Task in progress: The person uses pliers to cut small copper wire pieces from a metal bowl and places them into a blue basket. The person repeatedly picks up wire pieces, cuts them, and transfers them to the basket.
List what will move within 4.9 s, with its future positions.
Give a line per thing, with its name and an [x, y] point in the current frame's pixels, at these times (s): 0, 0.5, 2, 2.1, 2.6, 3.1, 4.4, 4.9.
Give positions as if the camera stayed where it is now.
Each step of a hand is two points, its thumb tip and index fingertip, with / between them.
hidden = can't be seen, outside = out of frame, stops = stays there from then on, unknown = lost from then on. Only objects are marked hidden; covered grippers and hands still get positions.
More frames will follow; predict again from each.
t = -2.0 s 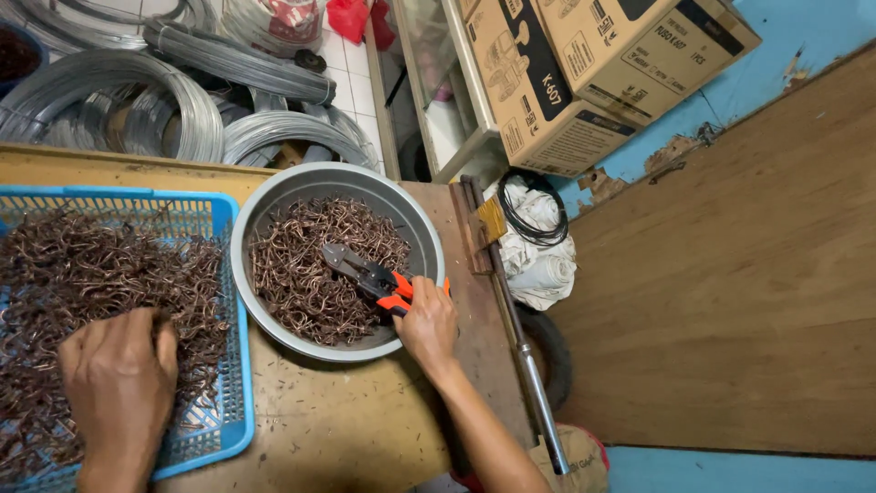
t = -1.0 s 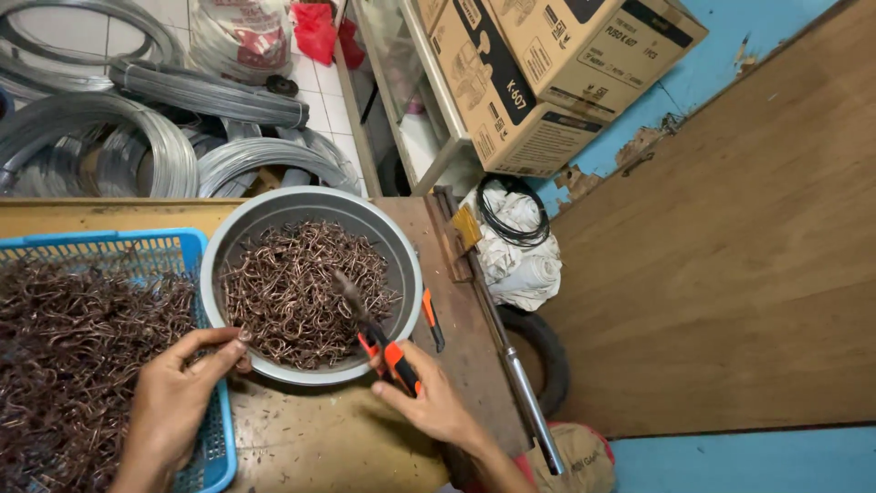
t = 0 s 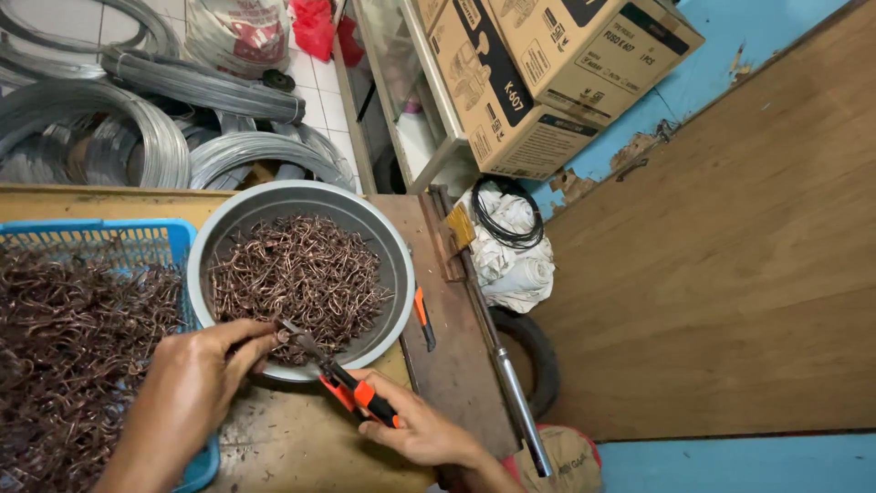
orange and black cutting pliers: [337, 374] [337, 375] [348, 336] [349, 336] [357, 321] [380, 322] [363, 330] [352, 367]
small bent copper wire piece: [282, 334] [288, 331] [296, 301] [294, 300] [289, 289] hidden hidden hidden
small looped copper wire piece: hidden hidden hidden hidden hidden hidden [161, 343] [251, 327]
left hand: [273, 347]/[275, 328] [279, 345]/[277, 348] [289, 305]/[288, 310] [286, 302]/[287, 309] [283, 293]/[282, 297] [273, 312]/[249, 306] [145, 349]/[154, 342] [242, 342]/[244, 323]
right hand: [358, 426]/[344, 376] [360, 431]/[353, 408] [362, 361]/[357, 332] [361, 360]/[358, 336] [354, 342]/[355, 328] [374, 346]/[381, 346] [377, 367]/[386, 346] [357, 408]/[374, 413]

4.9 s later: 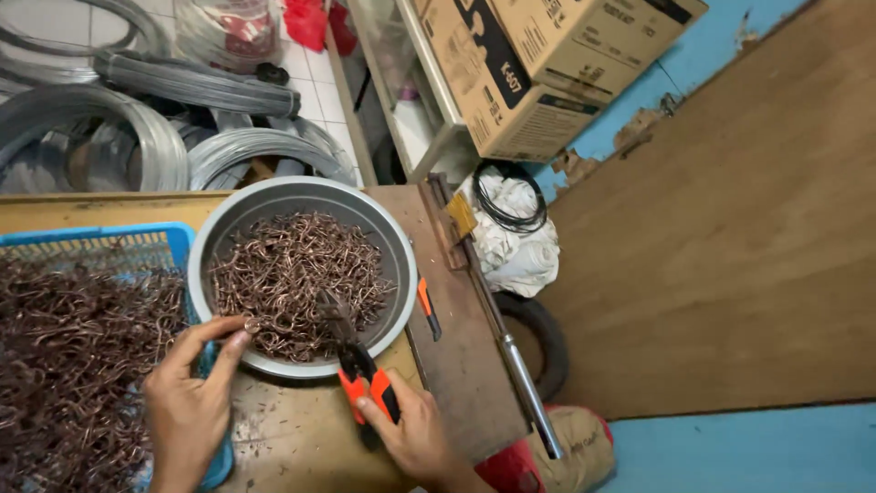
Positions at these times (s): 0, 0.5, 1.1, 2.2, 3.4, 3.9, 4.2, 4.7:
orange and black cutting pliers: [355, 359] [334, 370] [329, 370] [329, 372] [335, 359] [340, 341] [336, 338] [337, 320]
small looped copper wire piece: [250, 325] [290, 315] [285, 321] [283, 325] [281, 328] [280, 323] [282, 316] [285, 295]
left hand: [242, 340]/[243, 321] [285, 325]/[268, 310] [279, 331]/[263, 311] [278, 337]/[263, 322] [276, 334]/[279, 326] [275, 330]/[278, 318] [275, 324]/[277, 316] [279, 301]/[278, 295]
right hand: [362, 398]/[379, 403] [340, 415]/[350, 418] [340, 419]/[335, 385] [338, 413]/[335, 408] [350, 390]/[348, 346] [361, 370]/[363, 325] [359, 359]/[358, 334] [366, 344]/[370, 336]

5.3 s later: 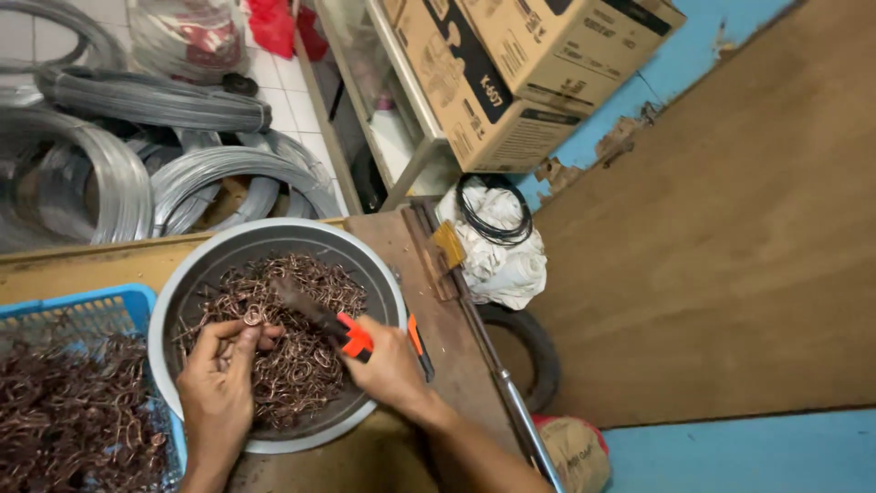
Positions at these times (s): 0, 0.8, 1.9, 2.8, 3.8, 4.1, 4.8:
orange and black cutting pliers: [333, 323] [328, 348] [323, 347] [321, 349] [321, 348] [321, 347] [343, 387]
curved copper wire piece: hidden hidden hidden hidden hidden [111, 483] [185, 410]
left hand: [250, 335]/[258, 328] [258, 382]/[261, 362] [248, 383]/[253, 371] [141, 454]/[107, 431] outside outside/[104, 485] [178, 436]/[166, 414]
right hand: [330, 348]/[342, 334] [367, 364]/[373, 357] [359, 367]/[365, 345] [354, 365]/[362, 353] [352, 364]/[359, 349] [356, 364]/[360, 348] [339, 411]/[368, 420]

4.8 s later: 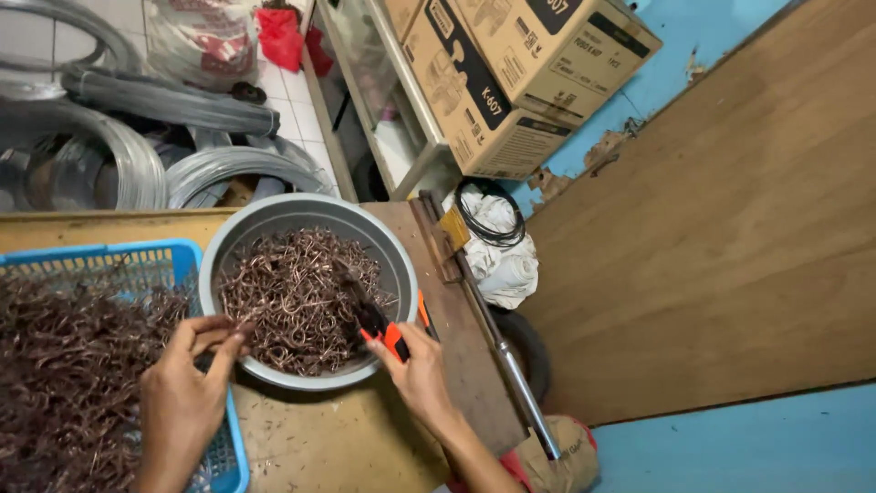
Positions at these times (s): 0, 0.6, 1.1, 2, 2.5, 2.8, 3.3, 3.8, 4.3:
orange and black cutting pliers: [374, 322] [357, 352] [343, 354] [345, 356] [350, 353] [366, 352] [359, 331] [356, 331] [346, 314]
curved copper wire piece: [246, 322] [268, 324] [251, 311] [266, 317] [282, 324] [289, 321] [297, 302] [303, 305] [293, 295]
left hand: [241, 342]/[231, 324] [263, 336]/[256, 322] [258, 325]/[247, 314] [270, 336]/[265, 320] [272, 348]/[266, 321] [264, 354]/[267, 331] [289, 322]/[288, 305] [298, 320]/[298, 305] [285, 307]/[283, 305]
right hand: [370, 342]/[394, 351] [359, 402]/[362, 383] [344, 407]/[351, 392] [347, 407]/[352, 394] [356, 398]/[354, 366] [377, 395]/[373, 371] [386, 391]/[372, 355] [389, 389]/[376, 349] [358, 356]/[379, 310]

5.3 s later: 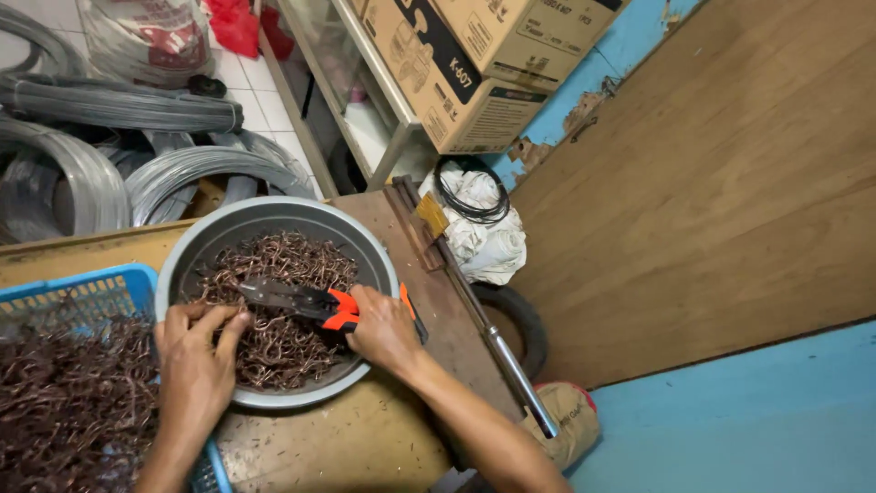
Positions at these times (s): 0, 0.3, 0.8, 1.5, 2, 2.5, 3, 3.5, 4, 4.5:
orange and black cutting pliers: [313, 304] [340, 295] [334, 306] stops
left hand: [246, 321]/[239, 311] [263, 333]/[249, 316] [173, 408]/[157, 386] [158, 437]/[147, 413] [183, 414]/[166, 390] [169, 411]/[152, 398] [160, 395]/[150, 369] [148, 387]/[135, 364] [107, 390]/[94, 369] [126, 398]/[117, 397]
right hand: [364, 326]/[360, 311] [370, 325]/[379, 308] [373, 333]/[372, 318] stops

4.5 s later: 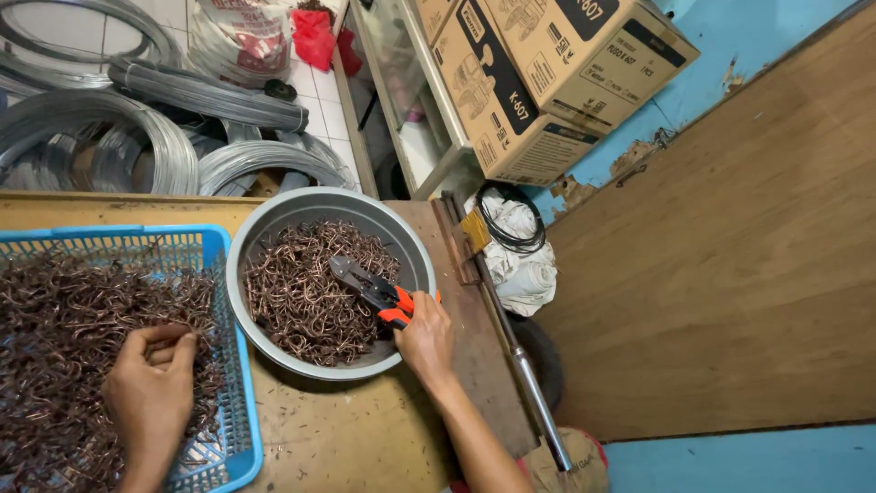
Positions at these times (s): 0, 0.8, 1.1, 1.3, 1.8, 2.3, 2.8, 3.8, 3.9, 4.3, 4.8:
small twisted copper wire piece: hidden hidden hidden hidden hidden [186, 334] [266, 321] [268, 310] [273, 311] [281, 312] [294, 318]
left hand: [191, 338]/[183, 335] [164, 375]/[172, 350] [189, 362]/[187, 342] [179, 353]/[180, 335] [180, 350]/[178, 320] [182, 351]/[176, 328] [261, 328]/[262, 306] [275, 317]/[258, 305] [285, 319]/[260, 314] [288, 323]/[273, 315] [299, 330]/[291, 325]
right hand: [415, 327]/[411, 311] [413, 329]/[412, 312] [409, 328]/[412, 313] [410, 326]/[412, 311] [413, 331]/[412, 311] [416, 328]/[412, 311] [408, 327]/[413, 310] [406, 328]/[413, 309] [405, 328]/[413, 308] [394, 326]/[412, 298] [398, 336]/[400, 324]

